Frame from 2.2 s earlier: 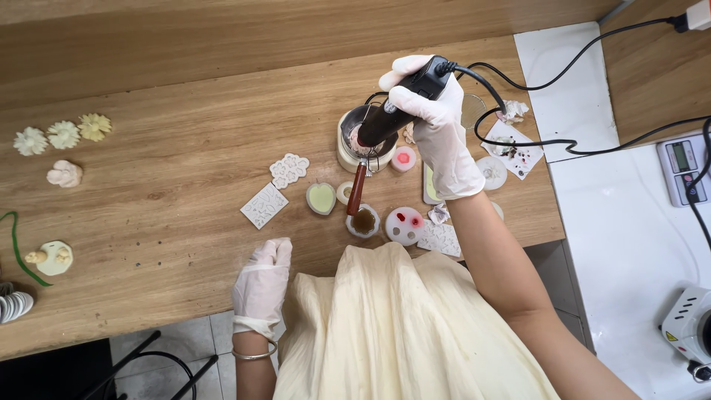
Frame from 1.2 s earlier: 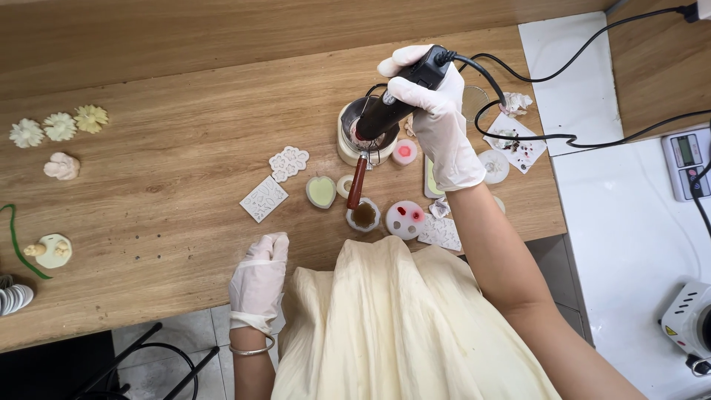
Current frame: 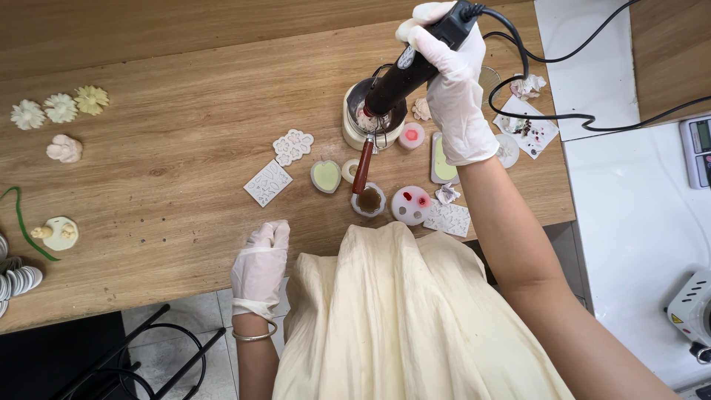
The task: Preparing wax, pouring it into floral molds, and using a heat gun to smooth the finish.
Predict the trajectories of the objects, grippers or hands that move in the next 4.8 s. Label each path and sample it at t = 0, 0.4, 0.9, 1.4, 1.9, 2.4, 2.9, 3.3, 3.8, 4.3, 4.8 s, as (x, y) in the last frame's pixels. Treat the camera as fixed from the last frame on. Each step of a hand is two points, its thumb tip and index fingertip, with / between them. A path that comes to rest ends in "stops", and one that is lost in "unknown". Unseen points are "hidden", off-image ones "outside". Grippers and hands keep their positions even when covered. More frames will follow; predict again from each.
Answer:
black heat gun with red nozzle: (416, 62) (415, 66) (414, 64) (415, 66) (426, 62) (430, 59) (437, 62) (441, 63) stops
small metal spoon: (374, 137) (374, 137) (374, 137) (374, 137) (366, 126) (356, 118) (362, 101) (362, 101) (358, 109) (362, 110) (365, 117)
left hand: (284, 228)/(280, 229) (285, 228)/(281, 230) (285, 230)/(280, 231) (339, 214)/(317, 195) (370, 149)/(373, 145) (351, 104)/(344, 107) (357, 78)/(348, 75) (351, 84)/(357, 76) (351, 86)/(352, 83) (358, 89)/(346, 93) (360, 100)/(345, 109)
right hand: (416, 37)/(427, 18) (411, 43)/(422, 22) (408, 45)/(419, 23) (409, 46)/(421, 23) (430, 37)/(439, 14) (435, 36)/(445, 13) (443, 41)/(454, 18) (445, 43)/(458, 22) (448, 41)/(454, 28) (447, 42)/(457, 27) (444, 47)/(457, 30)

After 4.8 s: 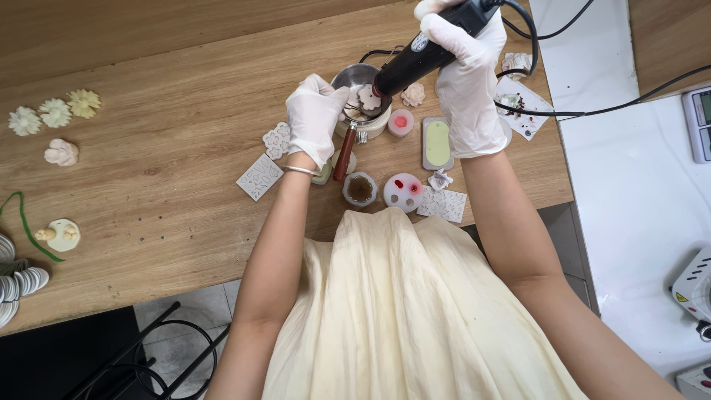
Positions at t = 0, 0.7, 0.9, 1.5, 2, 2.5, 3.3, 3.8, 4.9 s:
black heat gun with red nozzle: (430, 48) (429, 46) (425, 47) (419, 50) (417, 52) (414, 52) (420, 52) stops
right hand: (429, 29)/(441, 10) (426, 26)/(439, 9) (423, 29)/(436, 12) (417, 32)/(427, 15) (415, 34)/(423, 17) (413, 35)/(420, 15) (420, 32)/(428, 14) (425, 30)/(434, 11) (426, 33)/(430, 17)

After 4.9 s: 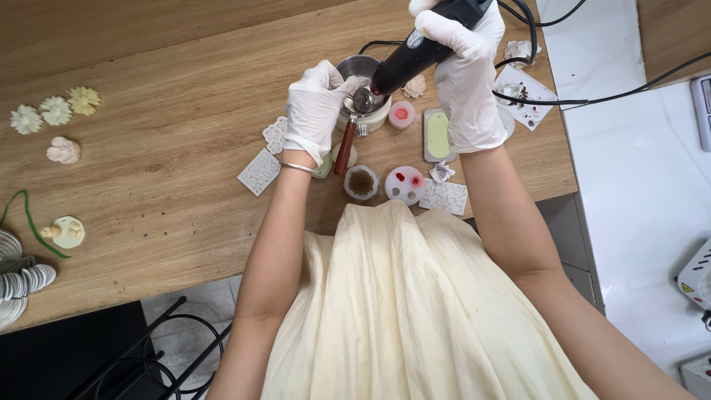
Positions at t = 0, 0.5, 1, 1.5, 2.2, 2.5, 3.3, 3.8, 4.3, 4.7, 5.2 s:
small metal spoon: (359, 98) (341, 85) (348, 93) (350, 94) (348, 87) (344, 90) (360, 94) (355, 96) (349, 99) stops
left hand: (358, 81)/(340, 86) (337, 67)/(323, 82) (352, 77)/(336, 85) (348, 74)/(332, 85) (347, 68)/(331, 78) (348, 69)/(332, 79) (362, 77)/(349, 78) (354, 77)/(337, 85) (340, 74)/(327, 86) (338, 79)/(326, 90) (340, 81)/(328, 95)

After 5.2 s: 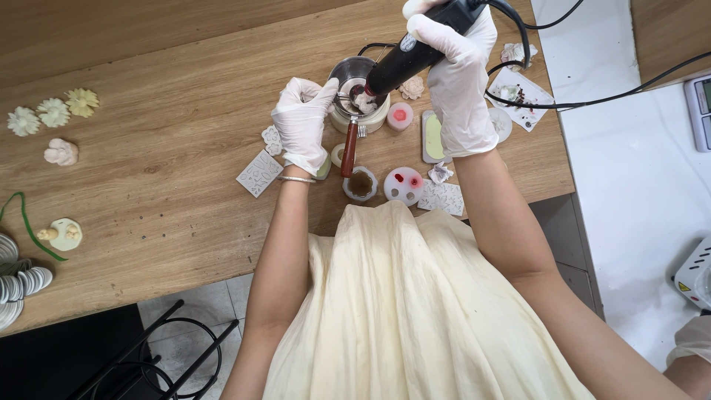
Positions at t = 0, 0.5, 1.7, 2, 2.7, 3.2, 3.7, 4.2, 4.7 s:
black heat gun with red nozzle: (419, 48) (421, 48) (600, 130) (598, 182) (610, 83) (602, 71) (599, 60) (565, 64) (565, 64)
small metal spoon: (345, 99) (347, 103) (348, 88) (349, 81) (383, 87) (363, 92) (345, 93) (345, 93) (360, 83)
left hand: (335, 81)/(323, 95) (336, 85)/(324, 98) (345, 106)/(339, 104) (328, 111)/(319, 112) (330, 117)/(318, 108) (323, 145)/(308, 136) (320, 156)/(312, 158) (333, 170)/(321, 160) (329, 166)/(326, 162)
right hand: (416, 28)/(425, 13) (419, 28)/(427, 13) (701, 134)/(701, 130) (674, 208)/(664, 200) (659, 117)/(630, 110) (624, 114)/(605, 96) (614, 90)/(596, 79) (324, 148)/(325, 104) (385, 46)/(383, 73)

